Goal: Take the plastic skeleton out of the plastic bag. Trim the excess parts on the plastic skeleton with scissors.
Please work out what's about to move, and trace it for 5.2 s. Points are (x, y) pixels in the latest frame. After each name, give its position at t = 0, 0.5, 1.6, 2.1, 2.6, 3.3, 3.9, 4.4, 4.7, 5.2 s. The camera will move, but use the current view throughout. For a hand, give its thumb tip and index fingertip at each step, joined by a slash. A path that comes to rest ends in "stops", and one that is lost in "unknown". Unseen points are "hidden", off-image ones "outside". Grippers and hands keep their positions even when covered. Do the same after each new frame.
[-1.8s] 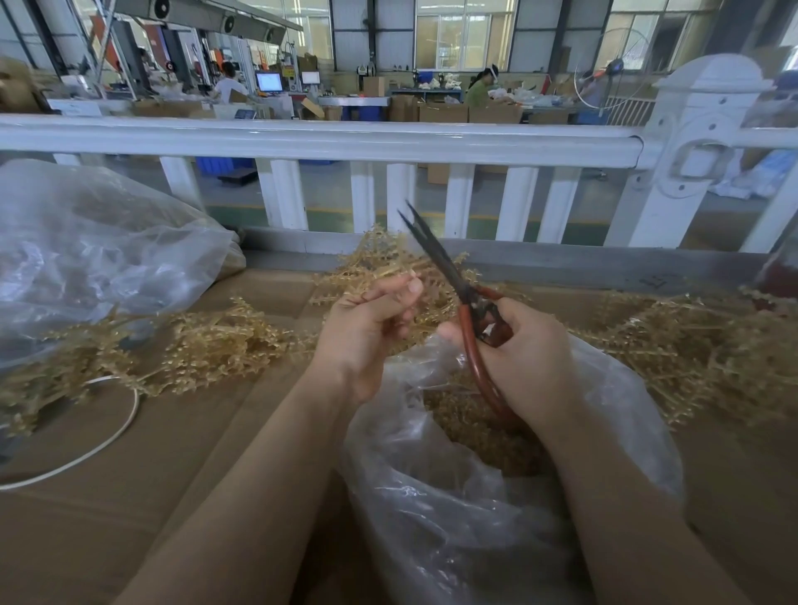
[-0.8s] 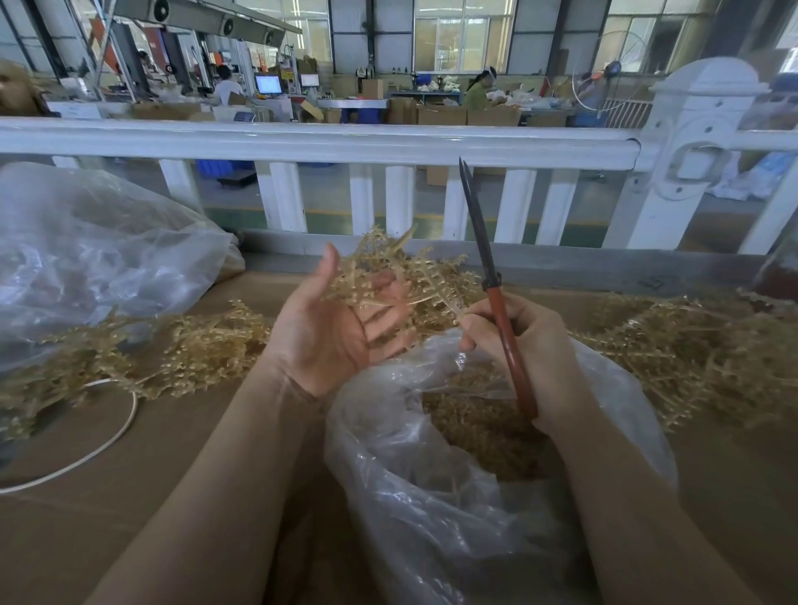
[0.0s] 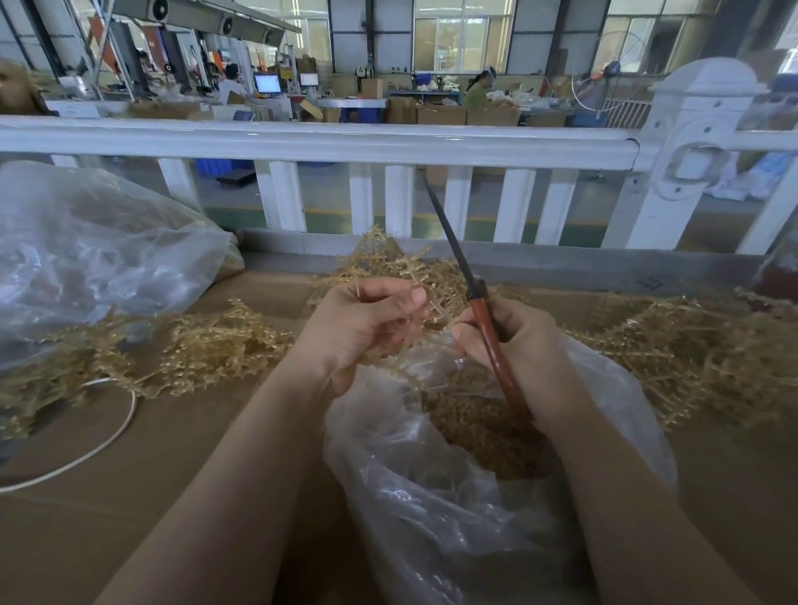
red-handled scissors: (476, 292) (464, 306) (461, 318) (460, 316) (458, 316) (457, 309) (464, 303) (494, 279) (499, 277) (501, 274)
golden plastic branch skeleton: (421, 322) (404, 314) (405, 314) (406, 313) (415, 319) (416, 322) (419, 313) (430, 317) (441, 324) (445, 326)
left hand: (426, 299)/(428, 300) (403, 290)/(412, 298) (401, 293)/(411, 301) (413, 296)/(422, 300) (402, 282)/(415, 277) (412, 291)/(419, 287) (400, 283)/(411, 284) (408, 291)/(417, 295) (423, 308)/(424, 306) (441, 312)/(442, 315)
right hand: (449, 328)/(454, 329) (429, 336)/(458, 319) (434, 339)/(477, 338) (441, 339)/(474, 336) (434, 334)/(472, 339) (429, 339)/(465, 338) (436, 331)/(461, 338) (458, 305)/(461, 316) (462, 301)/(460, 313) (465, 295)/(462, 309)

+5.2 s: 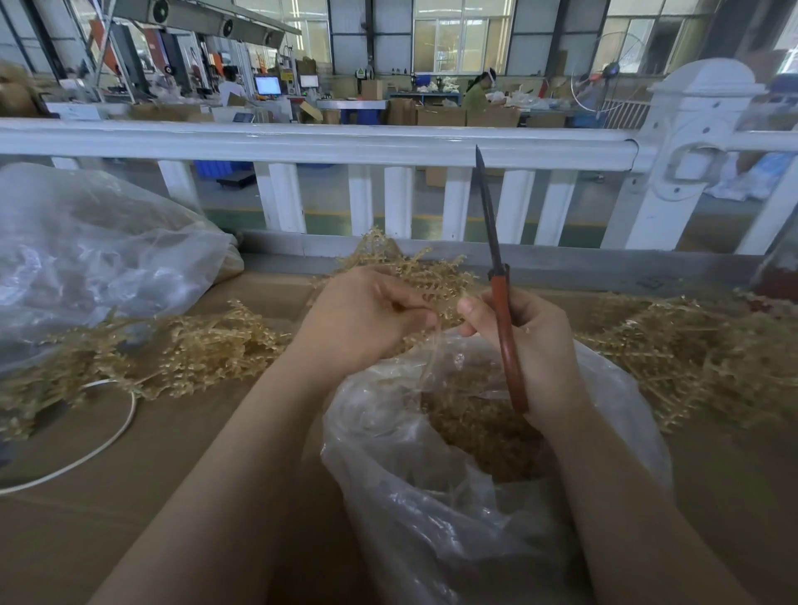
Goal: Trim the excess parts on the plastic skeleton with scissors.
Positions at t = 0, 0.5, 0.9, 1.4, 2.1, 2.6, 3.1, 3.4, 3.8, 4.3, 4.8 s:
red-handled scissors: (500, 274) (465, 289) (454, 310) (457, 311) (460, 308) (457, 309) (463, 311) (462, 312) (460, 313) (474, 291) (473, 289)
golden plastic branch skeleton: (444, 327) (416, 278) (415, 271) (415, 267) (419, 263) (420, 261) (424, 266) (425, 264) (425, 266) (439, 292) (449, 296)
left hand: (440, 313)/(441, 316) (390, 260)/(391, 275) (402, 278)/(404, 263) (402, 274)/(408, 260) (408, 279)/(409, 261) (407, 278)/(408, 265) (410, 290)/(419, 279) (410, 287)/(418, 274) (410, 288)/(420, 278) (432, 303)/(435, 292) (441, 301)/(444, 305)
right hand: (463, 296)/(461, 309) (435, 322)/(451, 319) (421, 340)/(451, 327) (424, 338)/(469, 333) (431, 339)/(470, 331) (425, 341)/(466, 337) (434, 337)/(474, 328) (432, 342)/(471, 334) (433, 343)/(476, 347) (443, 312)/(460, 334) (452, 317)/(458, 327)

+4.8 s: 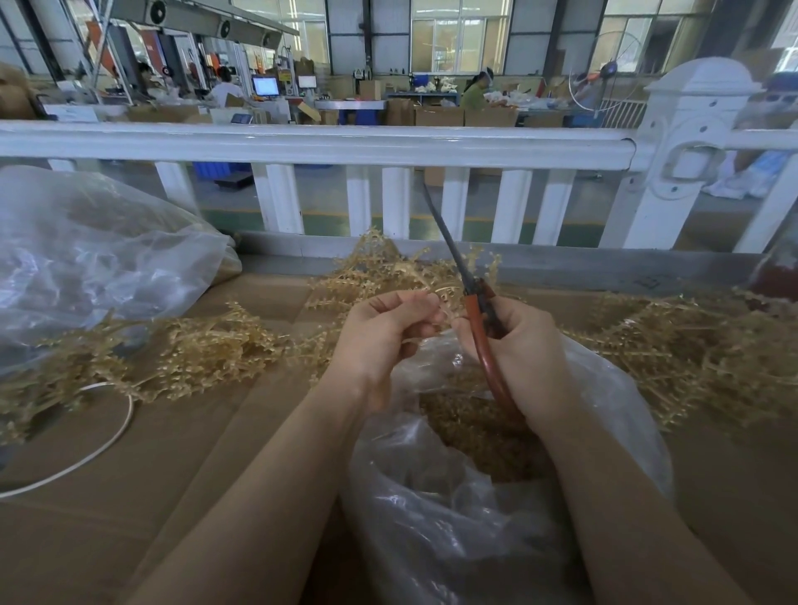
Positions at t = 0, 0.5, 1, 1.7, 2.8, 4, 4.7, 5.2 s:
red-handled scissors: (471, 289) (459, 309) (457, 314) (457, 316) (459, 313) (462, 303) (460, 315) (459, 318)
golden plastic branch skeleton: (446, 297) (421, 274) (414, 282) (411, 284) (417, 282) (446, 303) (420, 290) (424, 285)
left hand: (439, 302)/(442, 305) (400, 288)/(405, 298) (395, 292)/(404, 299) (396, 285)/(413, 293) (398, 284)/(415, 292) (437, 307)/(437, 309) (403, 297)/(414, 303) (403, 294)/(411, 300)
right hand: (450, 318)/(456, 328) (426, 337)/(466, 325) (425, 337)/(470, 331) (425, 339)/(465, 330) (430, 335)/(488, 345) (443, 330)/(452, 338) (430, 337)/(472, 327) (429, 338)/(472, 338)

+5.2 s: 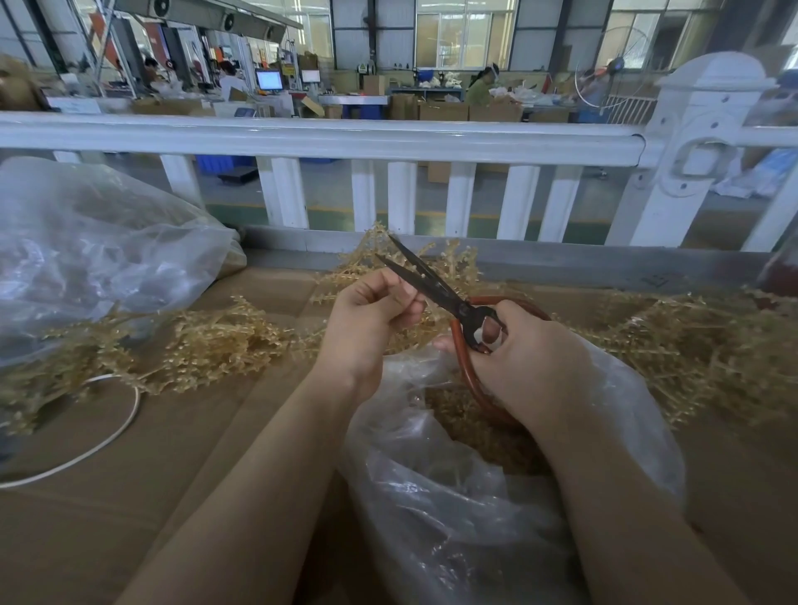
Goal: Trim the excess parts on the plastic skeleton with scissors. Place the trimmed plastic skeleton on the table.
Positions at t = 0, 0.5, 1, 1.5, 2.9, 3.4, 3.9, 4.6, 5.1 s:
red-handled scissors: (466, 313) (467, 311) (472, 310) (472, 311) (469, 309) (468, 312) (471, 308) (527, 268) (520, 269)
golden plastic branch skeleton: (431, 279) (438, 280) (433, 279) (441, 289) (441, 291) (442, 291) (443, 286) (451, 291) (445, 301)
left hand: (411, 289)/(418, 295) (410, 287)/(422, 286) (405, 275)/(412, 284) (405, 282)/(424, 283) (404, 282)/(412, 288) (401, 282)/(414, 285) (387, 272)/(399, 280) (386, 280)/(413, 282) (412, 268)/(406, 276)
right hand: (436, 333)/(479, 334) (435, 333)/(477, 330) (443, 339)/(490, 343) (442, 335)/(481, 324) (442, 331)/(478, 330) (439, 333)/(488, 346) (441, 335)/(477, 342) (472, 305)/(496, 318) (467, 311)/(486, 310)

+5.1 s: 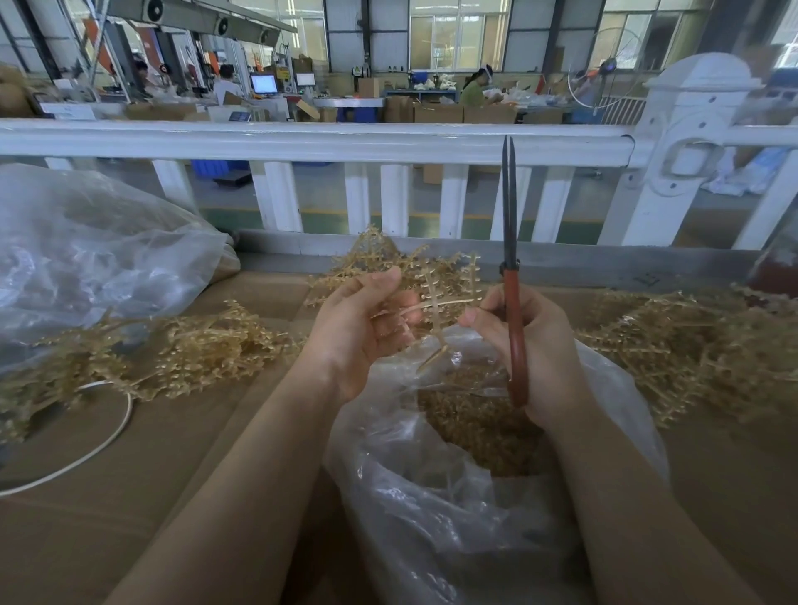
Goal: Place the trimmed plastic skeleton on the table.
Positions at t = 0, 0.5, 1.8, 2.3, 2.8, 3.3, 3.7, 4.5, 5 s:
red-handled scissors: (510, 271) (484, 283) (465, 307) (457, 313) stops
golden plastic branch skeleton: (436, 303) (454, 310) (415, 289) (409, 288) (407, 286) (404, 284) (402, 282) (399, 281) (393, 283)
left hand: (402, 271)/(397, 278) (443, 286)/(465, 271) (405, 290)/(401, 278) (408, 291)/(412, 275) (405, 289)/(411, 275) (410, 297)/(419, 285) (406, 298)/(404, 290) (403, 308)/(409, 291) (381, 271)/(389, 271)
right hand: (458, 313)/(477, 312) (460, 342)/(459, 331) (428, 331)/(453, 324) (427, 340)/(467, 329) (427, 337)/(473, 342) (430, 337)/(479, 345) (428, 339)/(480, 347) (426, 338)/(470, 335) (426, 343)/(472, 347)

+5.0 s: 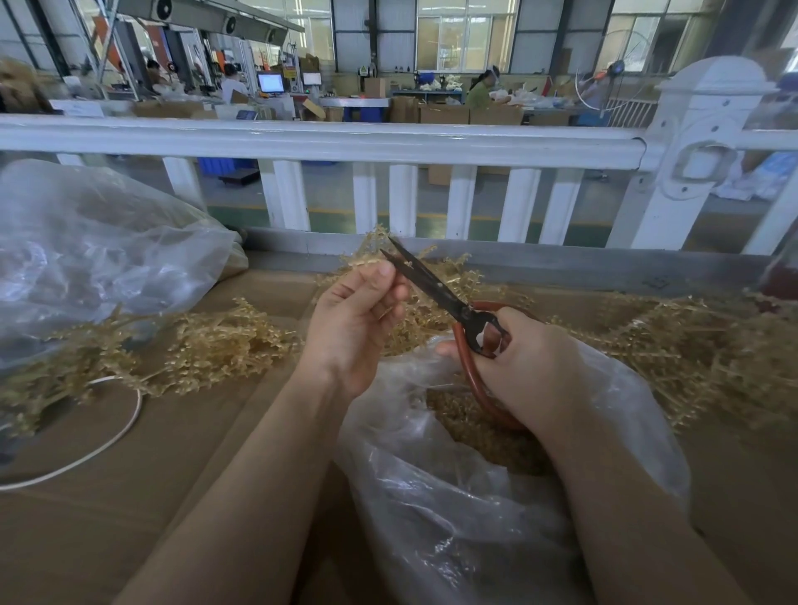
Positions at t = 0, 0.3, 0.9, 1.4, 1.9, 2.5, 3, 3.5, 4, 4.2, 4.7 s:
golden plastic branch skeleton: (404, 283) (407, 284) (409, 283) (414, 285) (413, 283) (413, 301) (422, 304) (423, 307) (423, 307) (420, 306) (425, 302)
left hand: (393, 271)/(401, 272) (401, 276)/(407, 273) (399, 274)/(403, 271) (402, 278)/(406, 278) (402, 276)/(403, 277) (407, 296)/(420, 294) (410, 293)/(423, 297) (417, 301)/(428, 303) (402, 283)/(417, 289) (399, 285)/(417, 287) (412, 294)/(431, 299)

